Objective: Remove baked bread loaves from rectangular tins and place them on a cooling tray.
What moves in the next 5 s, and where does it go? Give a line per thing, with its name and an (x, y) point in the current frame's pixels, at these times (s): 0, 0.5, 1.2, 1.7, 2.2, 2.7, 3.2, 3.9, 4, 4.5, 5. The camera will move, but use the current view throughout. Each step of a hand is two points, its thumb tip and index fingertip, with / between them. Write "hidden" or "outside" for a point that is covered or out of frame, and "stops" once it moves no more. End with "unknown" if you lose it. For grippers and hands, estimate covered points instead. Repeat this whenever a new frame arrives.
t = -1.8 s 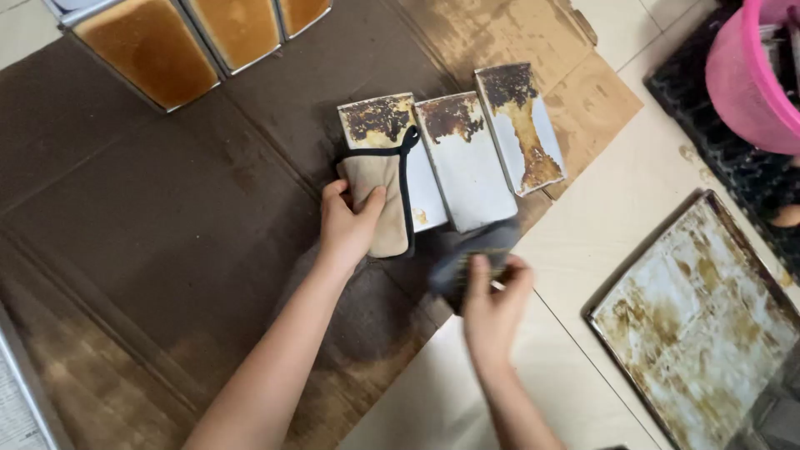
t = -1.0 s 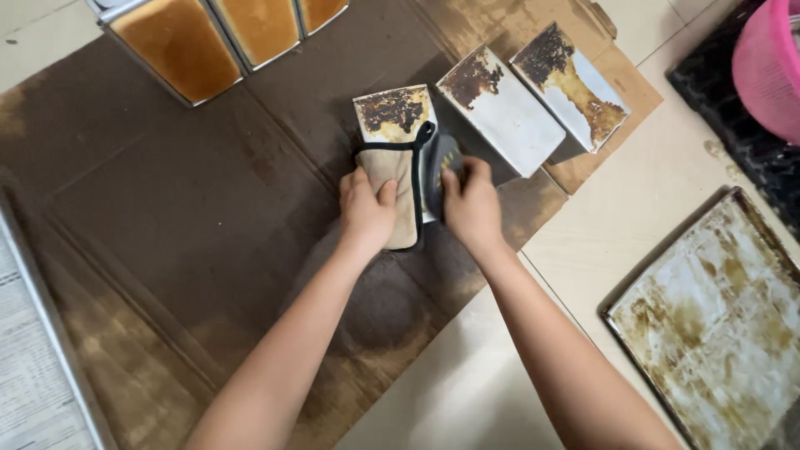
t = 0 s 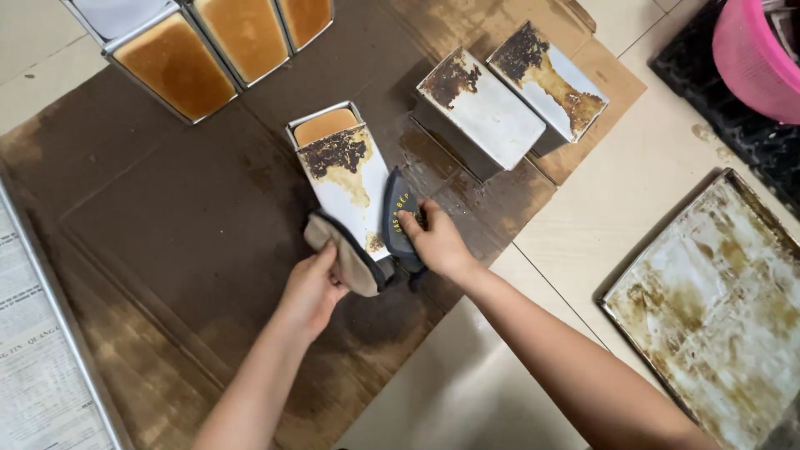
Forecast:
beige pot holder with black trim: (346, 254) (320, 270) (417, 295) (471, 191) (463, 167) (454, 140) (456, 192) (470, 195) (471, 190) (451, 222) (555, 278)
dark pot holder with yellow lettering: (401, 221) (426, 301) outside (561, 105) (552, 75) (513, 118) (497, 173) (502, 183) (503, 176) (483, 216) outside
metal loaf tin with bread: (475, 122) (475, 122) (475, 122) (475, 122) (478, 117) (465, 58) (456, 151) (466, 166) (464, 160) (452, 104) (452, 104)
scorched metal tin lid: (352, 191) (375, 266) (791, 7) hidden hidden hidden hidden hidden hidden hidden hidden
metal tin lid with one burnt end: (481, 108) (481, 108) (481, 108) (481, 108) (488, 105) (485, 82) (465, 135) (474, 154) (473, 148) (459, 179) outside
left hand: (329, 242)/(344, 240) (315, 260)/(332, 249) (418, 274)/(424, 281) (462, 184)/(466, 193) (454, 155)/(453, 158) (460, 145)/(427, 130) (453, 183)/(435, 197) (465, 181)/(445, 192) (468, 176)/(445, 185) (445, 210)/(425, 213) (544, 257)/(531, 254)
right hand: (402, 210)/(414, 204) (420, 291)/(416, 293) outside (568, 125)/(580, 101) (563, 66)/(574, 57) (523, 106)/(536, 77) (505, 164)/(515, 172) (507, 162)/(514, 169) (512, 158)/(519, 166) (492, 197)/(490, 206) outside

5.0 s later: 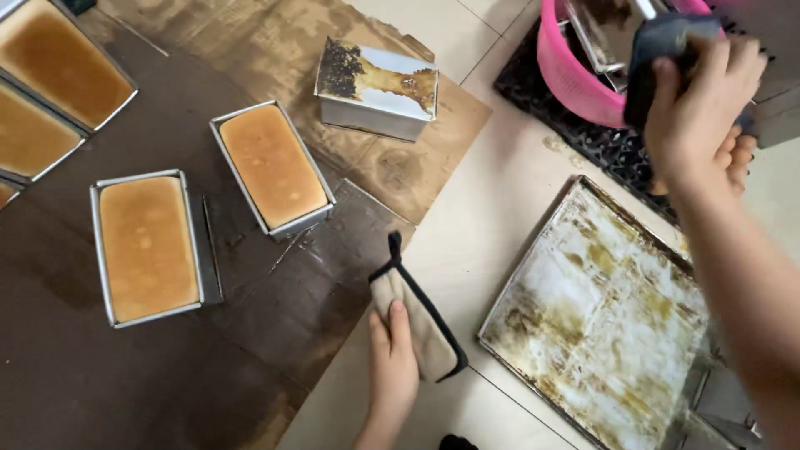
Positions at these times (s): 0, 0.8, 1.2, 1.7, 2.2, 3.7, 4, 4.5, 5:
beige pot holder with black trim: (418, 323) (412, 269) (403, 189) (412, 285) outside (36, 216) (51, 211) (478, 240) outside
dark pot holder with yellow lettering: (669, 63) (406, 87) (445, 171) (615, 117) (487, 94) (233, 43) (242, 44) (598, 167) outside
metal loaf tin with bread: (149, 247) (149, 247) (149, 247) (149, 247) (149, 247) (55, 161) (69, 156) (133, 167) (133, 167)
metal loaf tin with bread: (271, 169) (271, 169) (271, 169) (271, 169) (271, 169) (132, 110) (141, 106) (194, 118) (194, 118)
metal loaf tin with bread: (375, 95) (381, 109) (392, 113) (392, 113) (392, 113) (174, 75) (186, 70) (230, 74) (230, 74)
metal tin lid with brown streak: (378, 79) (384, 100) (415, 160) (608, 55) (604, 22) hidden hidden hidden hidden
left hand: (395, 306)/(397, 298) (391, 255)/(390, 250) (401, 183)/(385, 190) (398, 268)/(402, 269) outside (12, 226)/(29, 206) (43, 227)/(54, 206) (481, 260)/(473, 244) (692, 445)/(696, 448)
right hand: (670, 82)/(691, 58) (403, 86)/(418, 74) (442, 168)/(459, 179) (619, 122)/(636, 111) (494, 78)/(492, 77) (230, 2)/(227, 8) (237, 10)/(237, 13) (621, 171)/(614, 180) outside

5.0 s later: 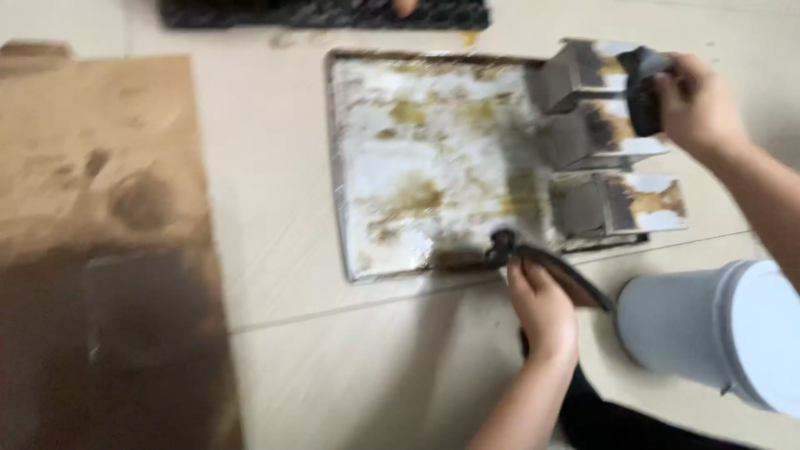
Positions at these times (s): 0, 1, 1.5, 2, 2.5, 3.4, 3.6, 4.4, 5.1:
beige pot holder with black trim: (560, 275) (555, 247) (410, 218) (441, 211) (199, 202) outside outside outside outside
dark pot holder with yellow lettering: (644, 87) (554, 73) (608, 107) (578, 146) (440, 26) (46, 369) outside outside outside
metal loaf tin with bread: (606, 206) (566, 202) (449, 200) (448, 193) (224, 141) outside outside outside outside
metal loaf tin with bread: (594, 138) (560, 146) (508, 176) (509, 173) (324, 88) (108, 342) stops
metal loaf tin with bread: (585, 75) (553, 100) (561, 155) (558, 164) (412, 46) (118, 245) stops
metal tin lid with brown streak: (644, 202) (577, 200) (454, 193) (452, 186) (214, 134) outside outside outside outside
metal tin lid with brown streak: (621, 129) (569, 144) (510, 172) (510, 169) (321, 83) (99, 342) stops
metal tin lid with brown streak: (610, 65) (561, 97) (562, 151) (559, 160) (410, 43) (113, 242) stops
left hand: (530, 263)/(537, 258) (530, 245)/(534, 237) (408, 193)/(406, 204) (441, 196)/(430, 201) (188, 191)/(179, 198) outside outside outside outside
right hand: (663, 82)/(663, 67) (561, 63)/(562, 61) (611, 97)/(610, 103) (579, 141)/(574, 153) (450, 24)/(435, 33) (56, 376)/(58, 341) outside/(13, 423) outside outside

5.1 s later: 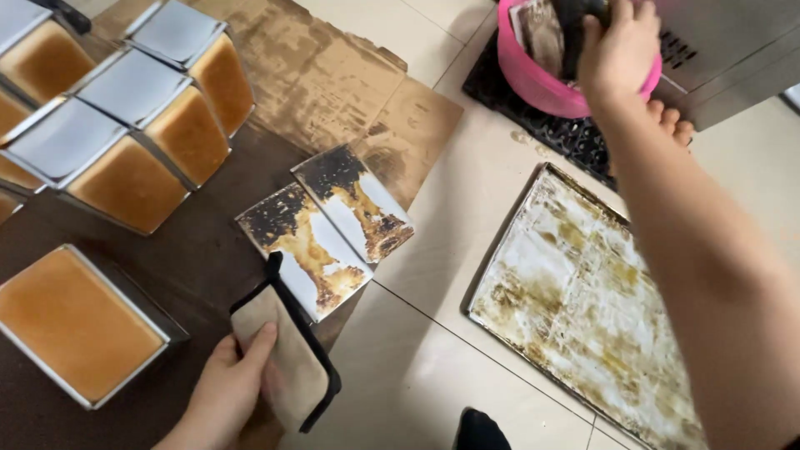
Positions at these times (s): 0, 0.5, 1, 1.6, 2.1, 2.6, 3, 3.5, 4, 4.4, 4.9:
beige pot holder with black trim: (285, 354) (316, 322) (317, 322) (319, 313) (316, 358) (316, 370) (411, 347) (399, 273) (367, 197) (401, 278) (444, 259)
dark pot holder with yellow lettering: (579, 31) (371, 248) (388, 224) (365, 251) (335, 308) (350, 330) (491, 245) (517, 122) (374, 141) (423, 243) (588, 49)
metal loaf tin with bread: (304, 255) (304, 255) (321, 262) (308, 256) (283, 290) (230, 233) stops
metal loaf tin with bread: (354, 206) (354, 206) (354, 206) (374, 196) (370, 202) (370, 202) (370, 202) (370, 202) (329, 140) (319, 136) (319, 136)
metal tin lid with brown streak: (304, 251) (304, 251) (322, 259) (313, 258) (291, 295) (298, 316) (433, 217) hidden hidden hidden hidden
metal tin lid with brown streak: (354, 202) (354, 202) (354, 202) (374, 192) (371, 195) (371, 195) (371, 195) (371, 195) (332, 140) (388, 230) (559, 42)
left hand: (268, 325)/(271, 339) (299, 311)/(295, 314) (296, 312)/(289, 313) (301, 304)/(293, 307) (302, 346)/(276, 339) (306, 366)/(278, 368) (394, 348)/(375, 349) (381, 263)/(376, 267) (363, 197)/(328, 187) (398, 276)/(369, 267) (430, 250)/(406, 230)
right hand: (582, 28)/(601, 10) (386, 255)/(388, 231) (391, 230)/(395, 210) (371, 247)/(375, 231) (338, 308)/(346, 269) (353, 325)/(351, 297) (502, 246)/(505, 217) (524, 123)/(531, 99) (386, 152)/(389, 125) (428, 237)/(429, 224) (609, 47)/(615, 23)

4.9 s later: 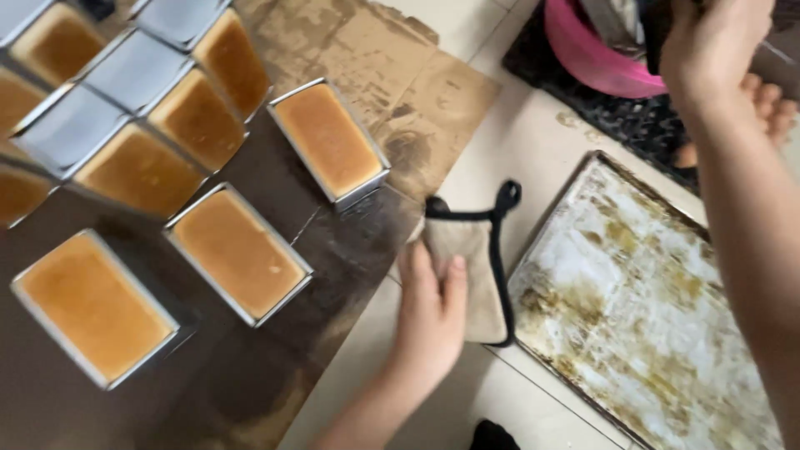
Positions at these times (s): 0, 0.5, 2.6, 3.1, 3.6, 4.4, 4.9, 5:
beige pot holder with black trim: (468, 275) outside outside outside outside (70, 441) outside outside
dark pot holder with yellow lettering: (656, 31) (445, 80) hidden (83, 388) (154, 263) (149, 322) (81, 382) (18, 389)
metal loaf tin with bread: (95, 307) (95, 307) (95, 307) (95, 307) (95, 307) (83, 400) outside outside
left hand: (454, 265)/(428, 239) outside outside outside outside (41, 430)/(49, 418) outside outside
right hand: (683, 30)/(695, 1) (448, 67)/(441, 55) unknown

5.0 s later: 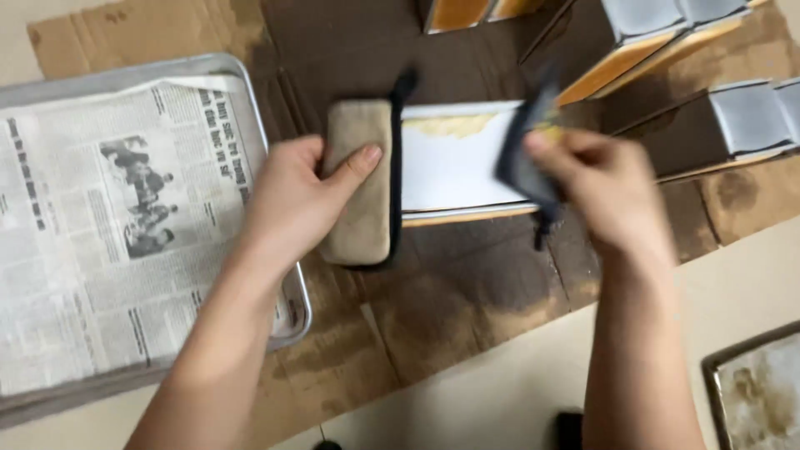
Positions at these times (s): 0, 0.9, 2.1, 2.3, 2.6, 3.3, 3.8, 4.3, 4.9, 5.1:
beige pot holder with black trim: (362, 181) (304, 216) (349, 220) (334, 196) (61, 137) (35, 136) (182, 162) (367, 219) outside outside
dark pot holder with yellow lettering: (532, 150) (536, 95) (463, 197) (462, 156) (264, 97) (232, 76) (375, 71) (491, 176) (209, 86) (202, 82)
metal loaf tin with bread: (456, 162) (477, 158) (415, 206) (404, 176) (155, 92) (104, 83) (290, 124) (437, 202) (67, 78) (55, 78)
left hand: (380, 151)/(352, 184) (301, 181)/(311, 206) (361, 182)/(337, 208) (336, 166)/(308, 177) (75, 141)/(37, 90) (98, 173)/(34, 143) (165, 129)/(148, 149) (376, 189)/(358, 221) (57, 155)/outside (66, 165)/outside
right hand: (535, 141)/(531, 169) (535, 104)/(551, 103) (454, 172)/(470, 181) (442, 152)/(466, 153) (254, 115)/(272, 76) (236, 122)/(245, 104) (361, 57)/(379, 35) (482, 174)/(494, 190) (207, 115)/(209, 74) (212, 124)/(215, 101)

